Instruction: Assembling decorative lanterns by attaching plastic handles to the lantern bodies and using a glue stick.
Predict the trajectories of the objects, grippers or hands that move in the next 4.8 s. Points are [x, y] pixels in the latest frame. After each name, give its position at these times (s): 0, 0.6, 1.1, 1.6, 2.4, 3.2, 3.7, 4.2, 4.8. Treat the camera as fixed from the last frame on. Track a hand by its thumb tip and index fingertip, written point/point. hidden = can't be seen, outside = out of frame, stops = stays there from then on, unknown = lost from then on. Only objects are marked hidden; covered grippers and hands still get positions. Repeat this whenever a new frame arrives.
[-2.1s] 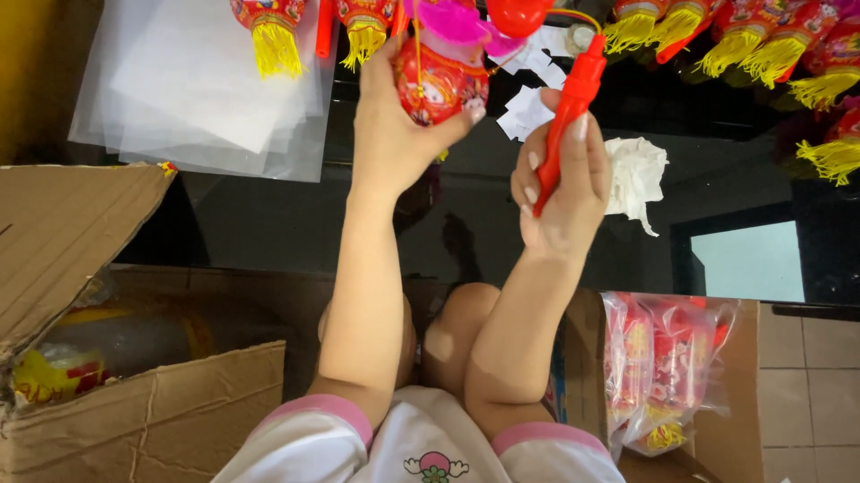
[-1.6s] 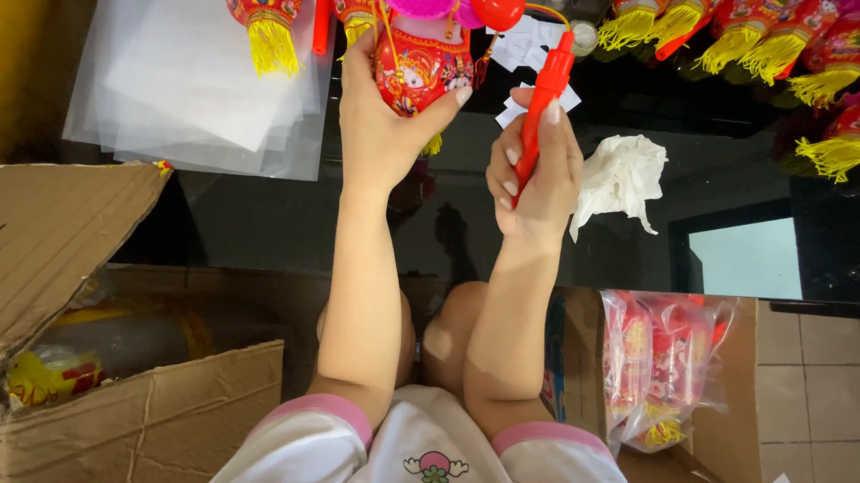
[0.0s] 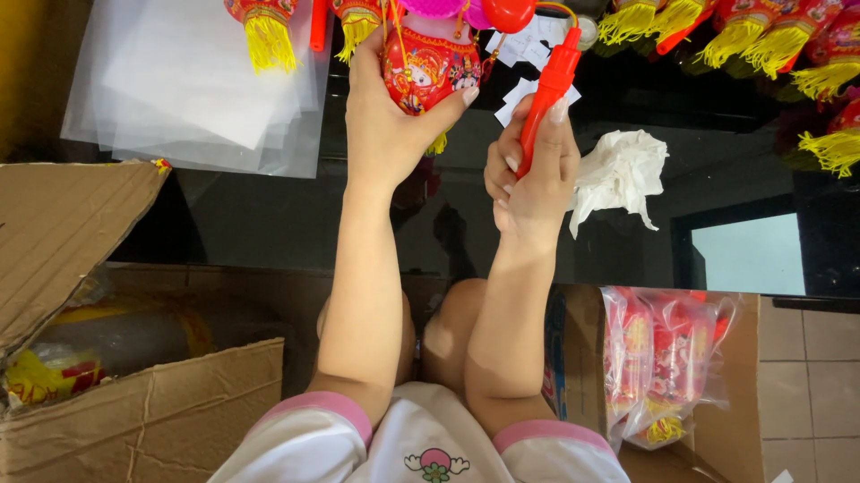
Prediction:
red lantern with pink top: [431, 60] [426, 60] [423, 58] [420, 58] [402, 130] stops
red plastic lantern handle: [547, 97] [540, 102] [540, 92] [524, 98] [461, 116] [429, 120] [430, 120] [415, 114] [423, 113]
left hand: [467, 94]/[391, 30] [464, 92]/[387, 33] [461, 90]/[382, 33] [457, 90]/[385, 44] [413, 73]/[389, 56] [423, 59]/[442, 71] [425, 62]/[442, 66] [406, 48]/[433, 58] [413, 59]/[435, 56]
right hand: [565, 106]/[514, 119] [548, 103]/[508, 113] [552, 102]/[510, 91] [533, 102]/[490, 102] [470, 97]/[435, 104] [429, 101]/[424, 134] [430, 96]/[419, 130] [416, 102]/[396, 107] [428, 95]/[408, 124]

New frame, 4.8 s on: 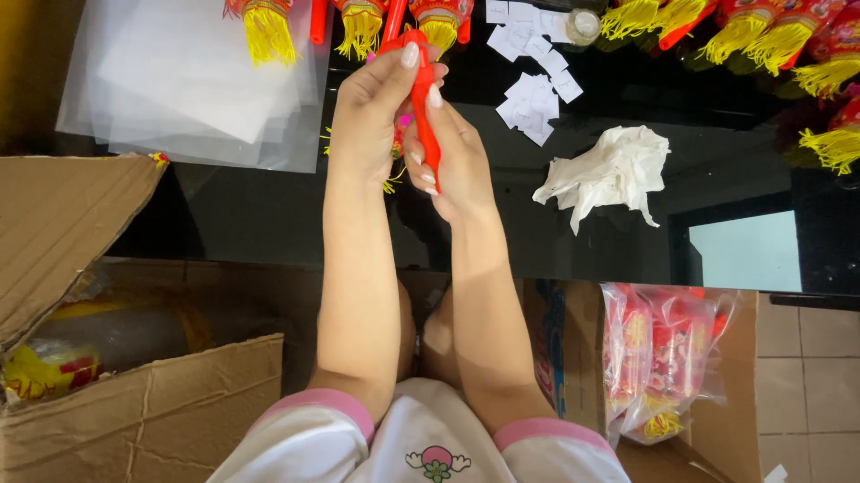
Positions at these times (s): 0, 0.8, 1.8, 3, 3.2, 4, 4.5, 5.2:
red plastic lantern handle: [425, 110] [433, 86] [432, 106] [446, 112] [441, 118] [433, 109] [439, 122] [441, 113]
left hand: [415, 55]/[437, 52] [410, 44]/[428, 34] [415, 52]/[431, 41] [395, 44]/[421, 32] [396, 43]/[421, 34] [407, 46]/[433, 40] [401, 45]/[431, 39] [399, 46]/[428, 36]
right hand: [430, 92]/[409, 121] [431, 106]/[447, 113] [441, 102]/[425, 128] [447, 99]/[427, 98] [439, 102]/[426, 118] [435, 102]/[426, 138] [440, 101]/[421, 123] [452, 99]/[420, 123]

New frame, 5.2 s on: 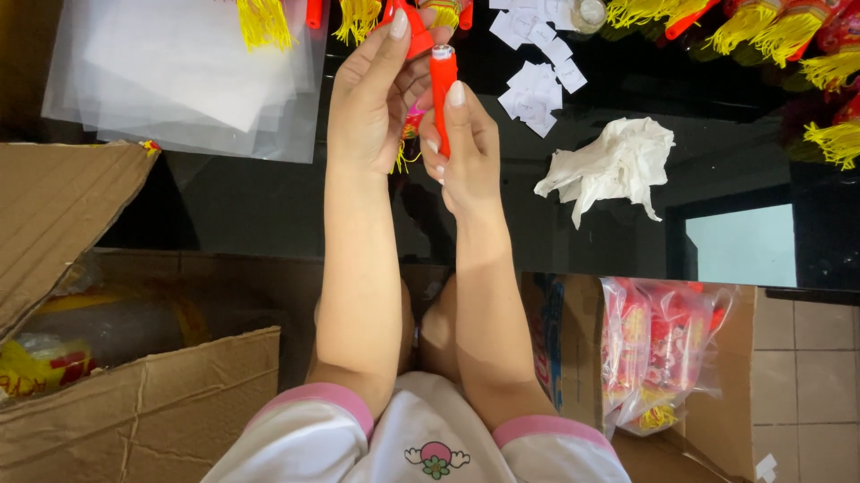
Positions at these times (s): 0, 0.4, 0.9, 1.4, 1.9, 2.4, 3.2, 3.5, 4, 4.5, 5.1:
red lantern with pink top: [413, 121] [413, 121] [413, 121] [413, 121] [413, 121] [413, 121] [413, 121] [413, 121] [413, 121] [413, 121] [472, 105]
red plastic lantern handle: [443, 102] [442, 105] [448, 108] [447, 114] [441, 110] [433, 102] [443, 101] [442, 84] [449, 105] [441, 101] [452, 108]
left hand: [400, 30]/[431, 20] [402, 29]/[434, 20] [402, 29]/[434, 21] [403, 28]/[432, 21] [402, 28]/[435, 22] [419, 33]/[437, 26] [435, 46]/[449, 29] [443, 47]/[445, 30] [429, 59]/[457, 37] [425, 51]/[457, 34] [436, 71]/[470, 56]
right hand: [456, 88]/[421, 112] [451, 85]/[418, 114] [455, 89]/[426, 112] [482, 84]/[417, 116] [442, 90]/[410, 98] [437, 94]/[411, 106] [448, 96]/[420, 106] [442, 101]/[426, 93] [467, 103]/[428, 126] [463, 104]/[429, 89] [473, 106]/[433, 120]

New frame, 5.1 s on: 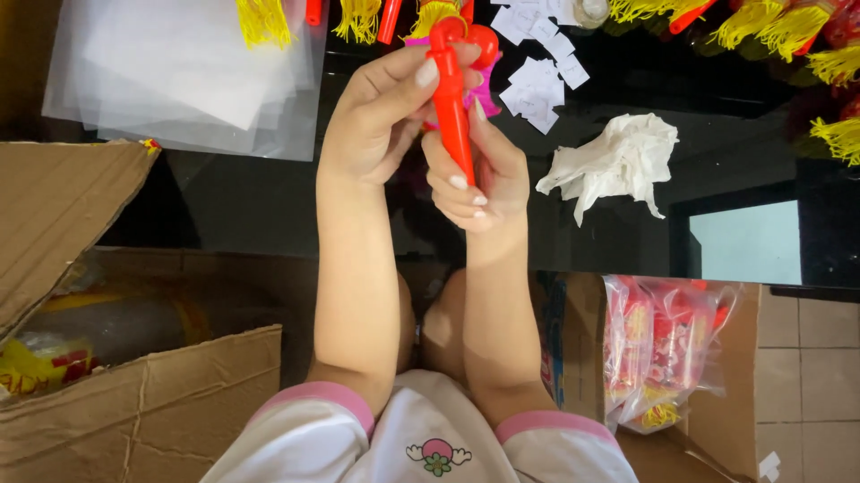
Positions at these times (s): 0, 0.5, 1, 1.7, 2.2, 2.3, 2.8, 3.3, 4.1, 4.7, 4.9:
red lantern with pink top: [470, 102] [455, 80] [428, 113] [454, 107] [476, 104] [463, 100] [452, 112] [475, 109] [470, 109] stops
red plastic lantern handle: [451, 105] [434, 103] [440, 104] [440, 105] [447, 104] [446, 112] [486, 99] [501, 96] [484, 88] [477, 84] [441, 112]
left hand: [435, 67]/[470, 52] [425, 49]/[450, 54] [444, 51]/[442, 42] [453, 61]/[446, 43] [450, 63]/[445, 17] [435, 45]/[434, 6] [419, 39]/[409, 9] [443, 61]/[435, 24] [460, 75]/[467, 33] [464, 73]/[463, 25] [473, 106]/[465, 45]
right hand: [474, 103]/[432, 117] [458, 96]/[399, 105] [450, 94]/[421, 100] [444, 101]/[425, 109] [467, 101]/[414, 116] [459, 106]/[416, 111] [499, 95]/[456, 101] [517, 91]/[465, 90] [490, 89]/[465, 67] [486, 91]/[455, 90] [443, 137]/[449, 164]

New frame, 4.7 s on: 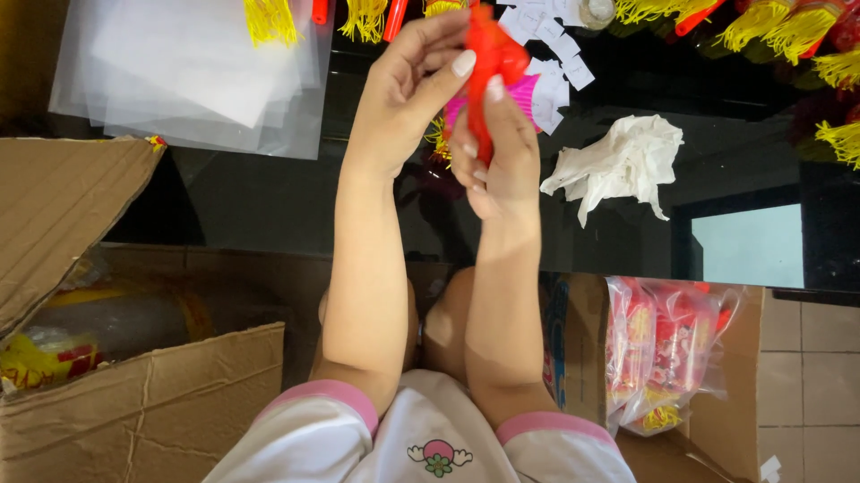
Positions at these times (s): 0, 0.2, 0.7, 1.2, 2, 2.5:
red lantern with pink top: [473, 110] [474, 106] [478, 72] [464, 150] [443, 63] [454, 71]
red plastic lantern handle: [482, 81] [447, 109] [517, 158] [552, 109] [495, 77] [517, 63]
left hand: [470, 70]/[470, 21] [478, 103]/[471, 42] [523, 113]/[539, 105] [505, 99]/[491, 80] [507, 56]/[532, 51] [527, 74]/[544, 81]
right hand: [492, 88]/[461, 87] [448, 134]/[453, 161] [510, 168]/[528, 143] [542, 122]/[567, 95] [526, 86]/[548, 38] [541, 90]/[589, 44]

